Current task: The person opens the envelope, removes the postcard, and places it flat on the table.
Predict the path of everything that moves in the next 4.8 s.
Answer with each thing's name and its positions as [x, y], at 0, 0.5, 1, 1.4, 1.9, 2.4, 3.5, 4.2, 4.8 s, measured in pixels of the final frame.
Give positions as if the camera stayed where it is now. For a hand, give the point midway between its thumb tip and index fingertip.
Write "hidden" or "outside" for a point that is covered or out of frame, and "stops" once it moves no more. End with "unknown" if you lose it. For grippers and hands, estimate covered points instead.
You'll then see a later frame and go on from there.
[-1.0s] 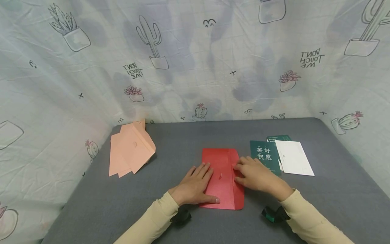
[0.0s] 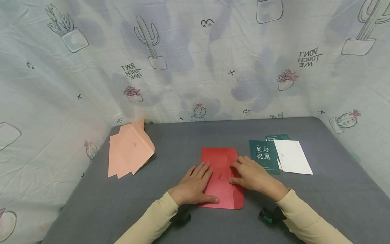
right hand: [230, 176] [229, 175] [228, 176] [226, 177] [226, 178] [220, 175] [223, 173] stops

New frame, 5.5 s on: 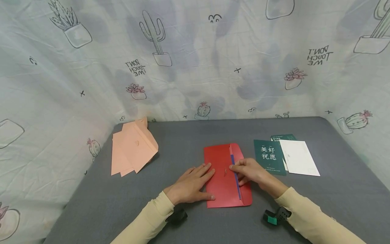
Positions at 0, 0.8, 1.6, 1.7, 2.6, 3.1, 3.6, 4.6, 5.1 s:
blue postcard: [236, 176] [236, 176] [238, 173] [239, 172] [242, 167] [244, 167] [247, 164] [254, 157] [262, 152]
right hand: [229, 172] [231, 168] [236, 163] [237, 161] [245, 155] [249, 151] [254, 146] [262, 139] [270, 134]

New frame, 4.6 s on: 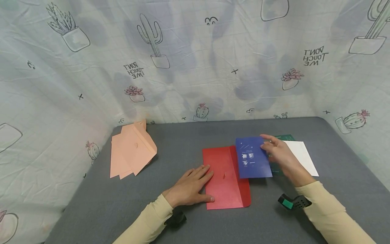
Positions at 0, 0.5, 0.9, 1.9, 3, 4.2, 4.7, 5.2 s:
blue postcard: [253, 158] [261, 153] [266, 149] [273, 150] [278, 154] stops
right hand: [260, 140] [268, 135] [272, 132] [281, 133] [286, 137] [292, 138] [277, 135] [250, 150]

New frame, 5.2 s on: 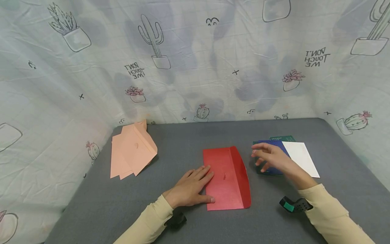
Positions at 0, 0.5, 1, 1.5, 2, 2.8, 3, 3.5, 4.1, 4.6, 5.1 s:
red envelope: [226, 178] [226, 178] [226, 177] [227, 169] [225, 164] [216, 155] [212, 151] [188, 137] [152, 127] [137, 135] [130, 145]
right hand: [251, 151] [238, 168] [239, 169] [242, 160] [240, 158] [238, 164] stops

